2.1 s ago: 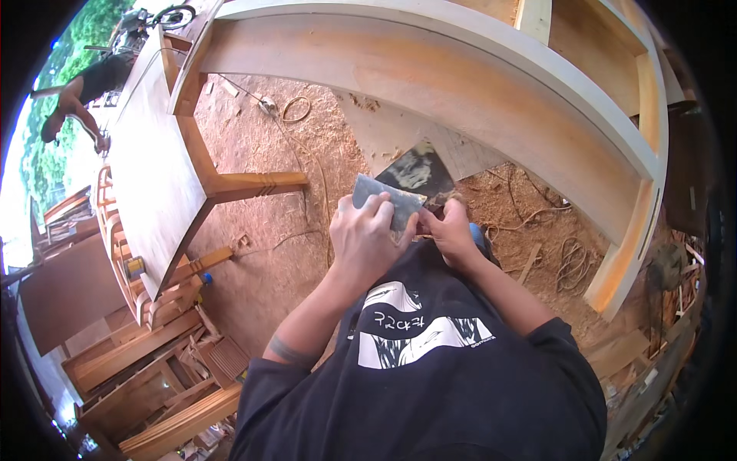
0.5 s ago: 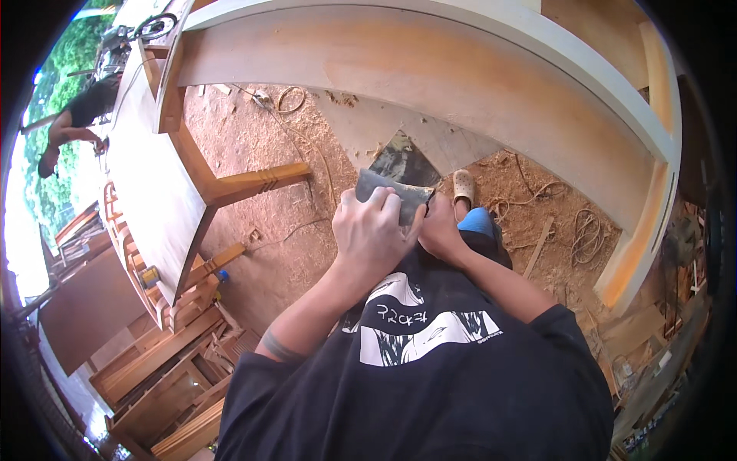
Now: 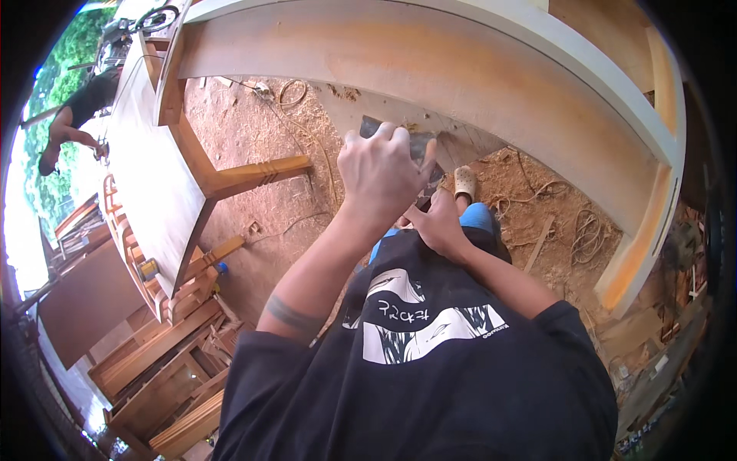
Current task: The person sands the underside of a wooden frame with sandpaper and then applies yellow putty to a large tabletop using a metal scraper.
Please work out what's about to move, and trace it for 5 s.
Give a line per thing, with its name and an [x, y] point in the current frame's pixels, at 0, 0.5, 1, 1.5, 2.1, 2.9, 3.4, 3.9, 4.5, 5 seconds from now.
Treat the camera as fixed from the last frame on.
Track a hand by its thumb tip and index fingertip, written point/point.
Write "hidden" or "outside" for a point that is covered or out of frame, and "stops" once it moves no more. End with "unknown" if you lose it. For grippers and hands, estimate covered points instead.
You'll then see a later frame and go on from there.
putty-stained metal scraper blade: [401, 138] [396, 168] [395, 180] [384, 192] [392, 169] [385, 181] [380, 182] [390, 140] [384, 139] [391, 151]
dark square metal scraper blade: [433, 176] [412, 147] [407, 158] [404, 163] [412, 151] [410, 157] [407, 157] [427, 178] [427, 174] [420, 173]
left hand: [426, 145]/[397, 148] [420, 181]/[395, 169] [421, 192]/[395, 187] [407, 204]/[385, 194] [417, 180]/[392, 178] [407, 193]/[383, 179] [402, 192]/[379, 183] [416, 155]/[390, 154] [413, 151]/[385, 151] [409, 158]/[380, 154]

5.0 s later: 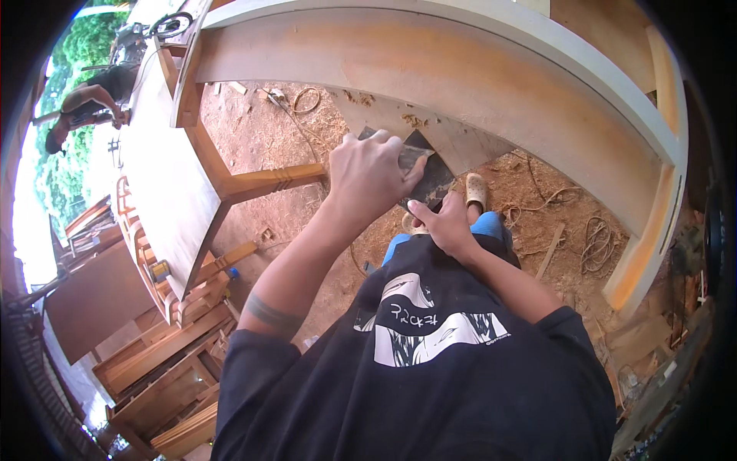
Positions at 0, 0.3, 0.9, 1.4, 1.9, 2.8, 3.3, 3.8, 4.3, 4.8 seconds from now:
putty-stained metal scraper blade: [403, 152] [391, 154] [388, 168] [387, 185] [382, 165] [374, 172] [382, 179] [398, 184] [424, 171] [363, 172]
dark square metal scraper blade: [431, 175] [420, 171] [425, 168] [418, 171] [426, 171] [418, 173] [417, 172] [413, 163] [421, 147] [415, 185]
left hand: [421, 158]/[392, 155] [397, 159]/[374, 158] [408, 176]/[386, 179] [410, 195]/[384, 198] [404, 172]/[384, 173] [392, 174]/[369, 182] [405, 183]/[381, 182] [417, 200]/[393, 192] [446, 192]/[422, 184] [360, 136]/[356, 152]
right hand: [411, 200]/[415, 205] [427, 187]/[431, 190] [414, 194]/[414, 195] [416, 195]/[419, 196] [413, 196]/[416, 197] [411, 195]/[414, 198] [414, 193]/[415, 195] [415, 196]/[417, 192] [416, 200]/[411, 189] [420, 209]/[423, 220]

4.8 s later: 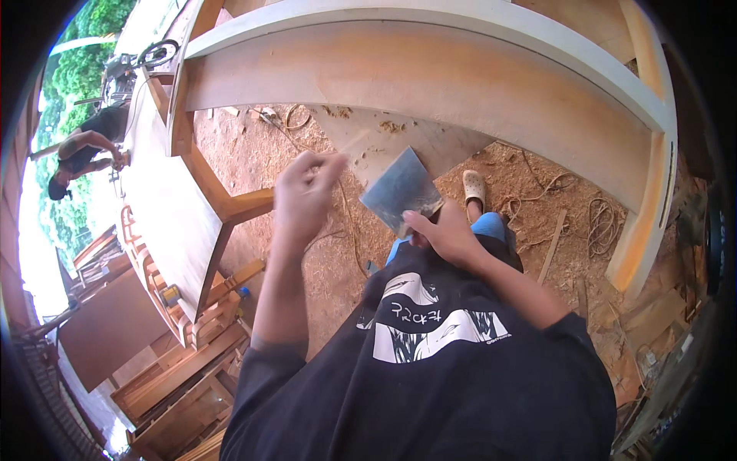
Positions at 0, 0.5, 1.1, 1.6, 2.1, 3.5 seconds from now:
putty-stained metal scraper blade: [330, 198] [256, 221] [254, 241] [326, 239] [344, 209] [377, 159]
dark square metal scraper blade: [402, 191] [405, 199] [400, 170] [413, 172] [410, 167] [423, 181]
left hand: [339, 151]/[339, 166] [265, 203]/[292, 210] [276, 221]/[296, 211] [383, 232]/[365, 214] [391, 208]/[372, 201] [408, 161]/[386, 160]
right hand: [409, 214]/[414, 224] [420, 226]/[424, 230] [442, 199]/[433, 192] [445, 185]/[449, 172] [410, 193]/[412, 197] [406, 196]/[408, 198]

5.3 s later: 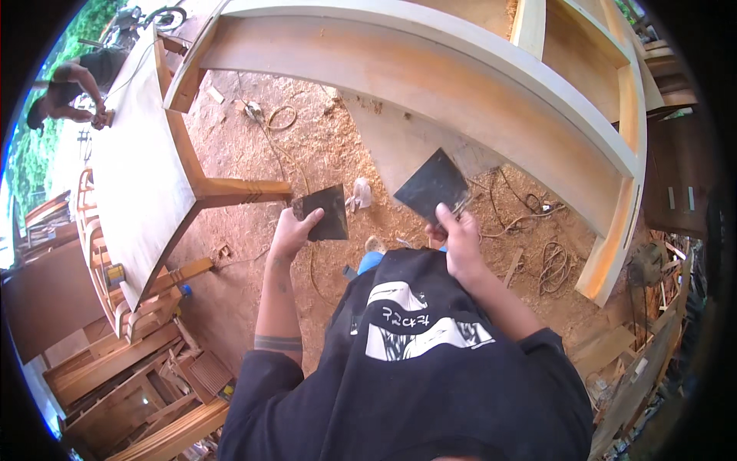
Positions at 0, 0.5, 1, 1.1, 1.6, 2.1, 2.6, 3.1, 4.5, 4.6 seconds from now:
putty-stained metal scraper blade: [322, 214] [322, 199] [409, 173] stops
dark square metal scraper blade: [433, 188] [427, 182] [444, 191] [444, 192] [418, 204] [395, 212] [389, 234] [388, 233] [378, 190] [359, 196]
left hand: [323, 209]/[322, 207] [313, 192]/[320, 183] [401, 210]/[409, 212] [407, 209]/[414, 208] [405, 224]/[410, 211] [387, 206]/[327, 171] [326, 191]/[327, 204] [368, 214]/[364, 215] [360, 227]/[376, 190] [364, 218]/[381, 181]
right hand: [438, 204]/[435, 202] [442, 204]/[434, 200] [455, 212]/[452, 204] [455, 212]/[452, 207] [424, 219]/[421, 211] [407, 223]/[407, 217] [406, 242]/[402, 230] [400, 242]/[400, 233] [407, 219]/[399, 212] [417, 206]/[412, 206]

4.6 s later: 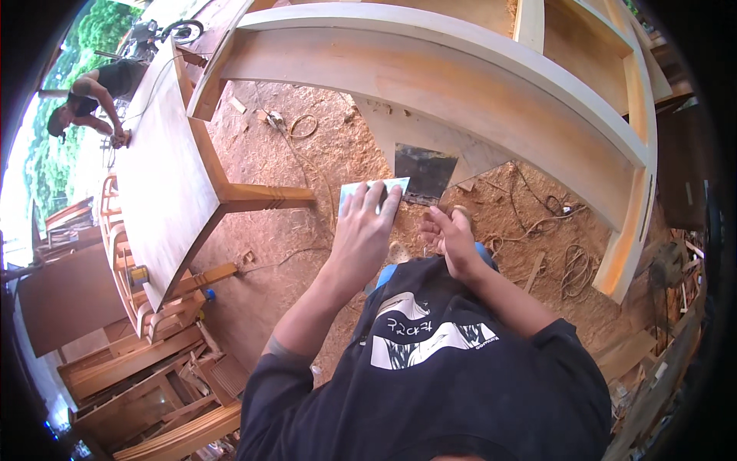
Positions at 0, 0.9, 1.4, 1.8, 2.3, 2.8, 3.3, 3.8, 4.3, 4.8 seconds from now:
putty-stained metal scraper blade: [424, 174] [442, 182] [442, 179] [442, 178] [443, 179] [448, 178] [450, 174] [451, 172] stops
dark square metal scraper blade: [373, 195] [378, 181] [383, 179] [387, 177] [392, 175] [398, 183] [385, 203] [385, 202] [387, 202] hidden
left hand: [379, 217]/[394, 181] [392, 198]/[401, 163] [395, 197]/[394, 163] [398, 208]/[401, 173] [400, 198]/[402, 167] [387, 206]/[400, 174] [397, 220]/[413, 192] [392, 216]/[412, 193] [394, 217]/[413, 194] [400, 211]/[414, 187]
right hand: [431, 206]/[428, 206] [415, 200]/[415, 205] [413, 203]/[414, 211] [418, 200]/[418, 210] [421, 204]/[425, 211] [431, 202]/[431, 196] [438, 191]/[433, 191] [433, 190]/[436, 196] [432, 192]/[437, 199] [433, 197]/[437, 207]

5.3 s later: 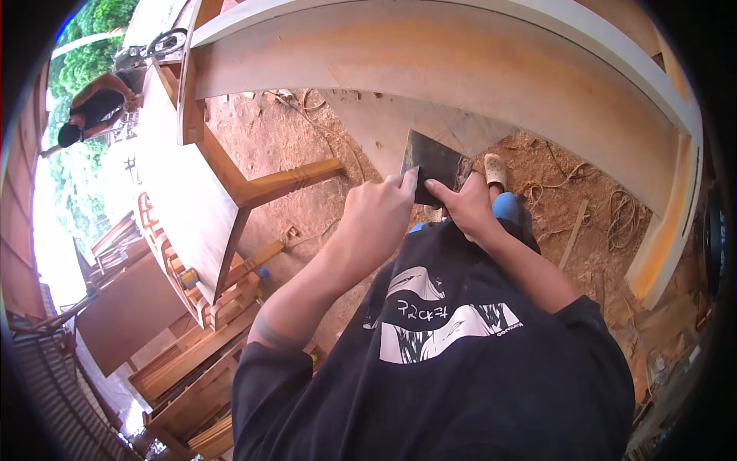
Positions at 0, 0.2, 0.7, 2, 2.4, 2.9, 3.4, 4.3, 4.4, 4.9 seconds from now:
left hand: [392, 204]/[408, 167] [386, 216]/[402, 183] [391, 195]/[407, 161] [388, 189]/[407, 156] [387, 215]/[402, 173] [384, 192]/[404, 155] [380, 196]/[403, 164] [384, 183]/[403, 150] [382, 188]/[402, 151] [385, 215]/[405, 177]

